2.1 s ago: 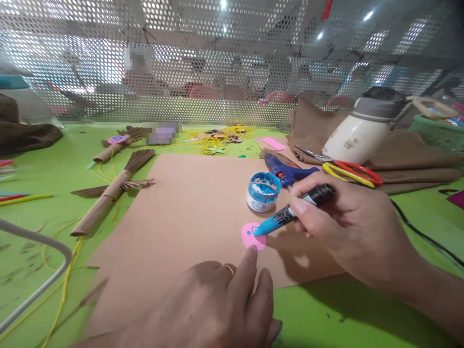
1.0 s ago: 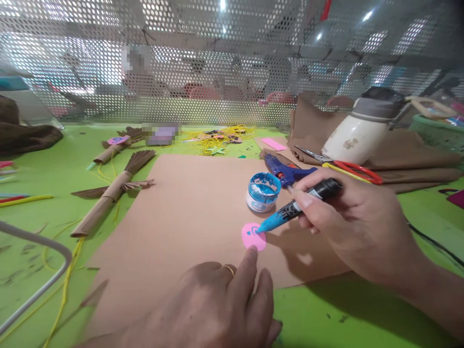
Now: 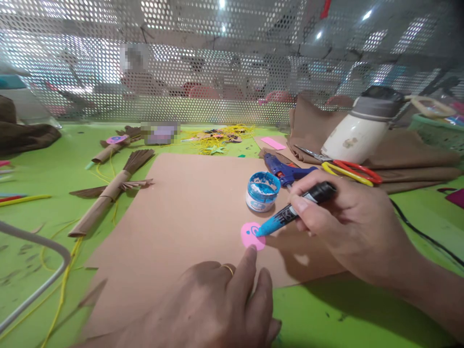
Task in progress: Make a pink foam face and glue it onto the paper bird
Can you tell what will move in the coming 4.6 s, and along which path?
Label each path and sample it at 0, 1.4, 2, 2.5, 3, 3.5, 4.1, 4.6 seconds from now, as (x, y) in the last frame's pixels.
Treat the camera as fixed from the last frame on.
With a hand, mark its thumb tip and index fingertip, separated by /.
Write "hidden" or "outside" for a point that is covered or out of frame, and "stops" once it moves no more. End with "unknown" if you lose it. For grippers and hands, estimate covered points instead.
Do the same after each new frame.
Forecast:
right hand: (295, 200)/(294, 207) (290, 200)/(288, 205) (293, 200)/(290, 205) (295, 200)/(291, 207) (293, 202)/(289, 205) (300, 199)/(301, 210) (297, 201)/(293, 210) (302, 193)/(301, 204)

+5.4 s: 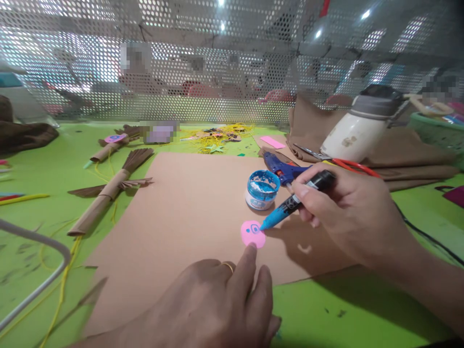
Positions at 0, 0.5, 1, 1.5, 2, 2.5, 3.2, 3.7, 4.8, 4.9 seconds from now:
left hand: (267, 301)/(256, 280) (268, 307)/(256, 286) (266, 298)/(256, 276) (270, 305)/(258, 283) (269, 305)/(257, 281) (265, 303)/(257, 280) (270, 305)/(257, 284) (269, 309)/(256, 289) (268, 305)/(255, 285) (270, 311)/(257, 289)

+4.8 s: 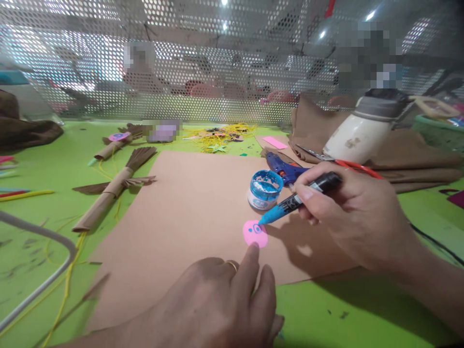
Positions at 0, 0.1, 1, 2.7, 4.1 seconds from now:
blue paint marker with black barrel: (299, 200) (299, 201) (315, 189) hidden (291, 207)
left hand: (271, 304)/(257, 284) (273, 310)/(260, 288) (274, 308)/(259, 284) (273, 307)/(260, 289) (278, 318)/(260, 289)
right hand: (300, 188)/(300, 197) (299, 190)/(300, 199) (322, 177)/(318, 186) unknown

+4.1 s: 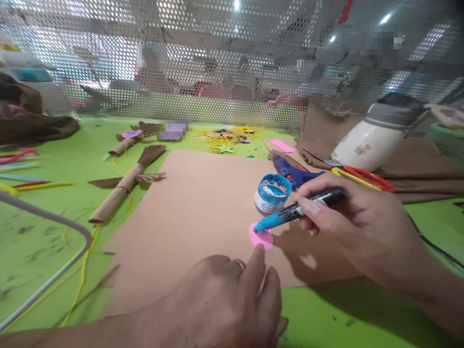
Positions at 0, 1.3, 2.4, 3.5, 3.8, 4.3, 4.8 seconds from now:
left hand: (282, 319)/(264, 289) (280, 308)/(263, 288) (278, 312)/(261, 289) (280, 308)/(264, 284) (282, 313)/(264, 289) (279, 308)/(265, 283) (279, 306)/(264, 283)

